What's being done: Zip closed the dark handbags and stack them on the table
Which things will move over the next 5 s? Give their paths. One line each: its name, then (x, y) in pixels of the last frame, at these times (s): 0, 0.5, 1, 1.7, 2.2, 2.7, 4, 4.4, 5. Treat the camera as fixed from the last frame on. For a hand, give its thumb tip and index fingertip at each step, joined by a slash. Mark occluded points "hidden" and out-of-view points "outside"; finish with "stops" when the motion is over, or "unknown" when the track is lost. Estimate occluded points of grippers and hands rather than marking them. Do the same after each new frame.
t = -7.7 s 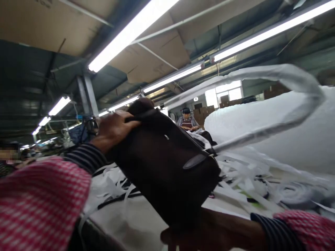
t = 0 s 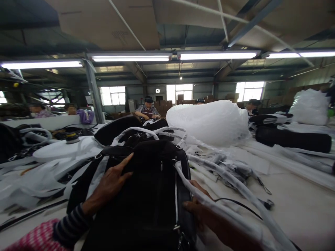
dark handbag with tan lining and white-wrapped handles: (144, 195) (143, 200) (141, 201) (135, 208) (139, 210) (144, 202) (137, 197) (138, 196) (148, 207)
left hand: (132, 167)/(133, 150) (166, 173)/(180, 161) (126, 165)/(135, 165) (112, 156)/(110, 156) unknown

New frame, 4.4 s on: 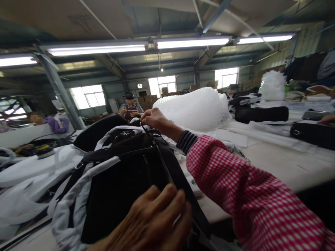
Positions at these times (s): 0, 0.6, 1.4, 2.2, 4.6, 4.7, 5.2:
dark handbag with tan lining and white-wrapped handles: (133, 192) (147, 200) (125, 153) (112, 183) hidden (130, 188) (129, 185)
left hand: (177, 210)/(191, 201) (174, 136)/(169, 141) unknown
right hand: (142, 121)/(141, 122) (183, 126)/(183, 121) (167, 132)/(165, 134) (147, 140)/(138, 137) unknown

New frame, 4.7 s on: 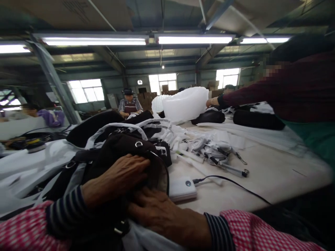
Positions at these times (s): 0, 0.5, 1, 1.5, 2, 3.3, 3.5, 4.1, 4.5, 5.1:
dark handbag with tan lining and white-wrapped handles: (120, 188) (121, 184) (130, 170) (129, 173) (127, 171) (134, 166) (133, 165) (127, 176) (127, 179) (124, 182)
small yellow-green tool: hidden hidden hidden hidden hidden (191, 156) (189, 154) (173, 147) hidden hidden
left hand: (144, 175)/(151, 171) (148, 160)/(156, 150) (152, 154)/(159, 149) (151, 152)/(158, 147) (150, 162)/(159, 167) (150, 163)/(155, 169) (150, 164)/(155, 169) (151, 162)/(153, 169) (151, 163)/(155, 169) (151, 160)/(148, 164)
right hand: (134, 217)/(124, 214) (160, 163)/(155, 157) (157, 156)/(159, 156) (163, 164)/(161, 162) (162, 179)/(162, 179) (195, 156)/(194, 159) (193, 157)/(193, 159) (173, 147)/(175, 152) (160, 161)/(161, 163) (154, 160)/(152, 159)

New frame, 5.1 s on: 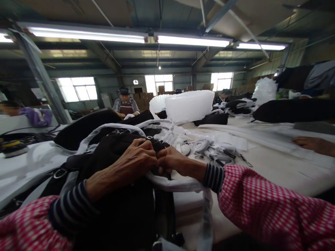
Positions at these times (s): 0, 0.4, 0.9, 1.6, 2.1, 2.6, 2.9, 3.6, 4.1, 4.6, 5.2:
dark handbag with tan lining and white-wrapped handles: (126, 192) (124, 191) (122, 192) (121, 198) (121, 190) (129, 167) (133, 163) (128, 170) (127, 173) (130, 175) (134, 174)
left hand: (155, 165)/(153, 170) (152, 179)/(153, 180) (152, 187)/(147, 188) (158, 194)/(158, 194) (158, 190)/(157, 189) (157, 155)/(164, 158) (156, 154)/(162, 156) (159, 154)/(159, 157) stops
right hand: (158, 165)/(157, 164) (156, 168)/(157, 169) (156, 170)/(155, 168) (165, 185)/(167, 184) (163, 186)/(163, 187) (161, 154)/(161, 154) (165, 158)/(164, 158) unknown

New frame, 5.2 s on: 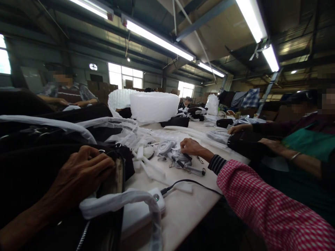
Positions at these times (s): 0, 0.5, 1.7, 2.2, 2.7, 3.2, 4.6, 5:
dark handbag with tan lining and white-wrapped handles: (58, 199) (52, 203) (47, 207) (53, 208) (60, 206) (58, 207) (50, 211) (55, 202)
coiled white-wrapped strap with metal clips: (181, 155) (180, 153) (175, 157) (175, 155) (175, 158) (173, 152) stops
right hand: (183, 151)/(182, 153) (185, 150)/(185, 151) (171, 160)/(174, 159) (173, 168)/(176, 169) (169, 147)/(172, 149) (178, 136)/(181, 137) (150, 161)/(146, 166) (155, 163)/(151, 168)

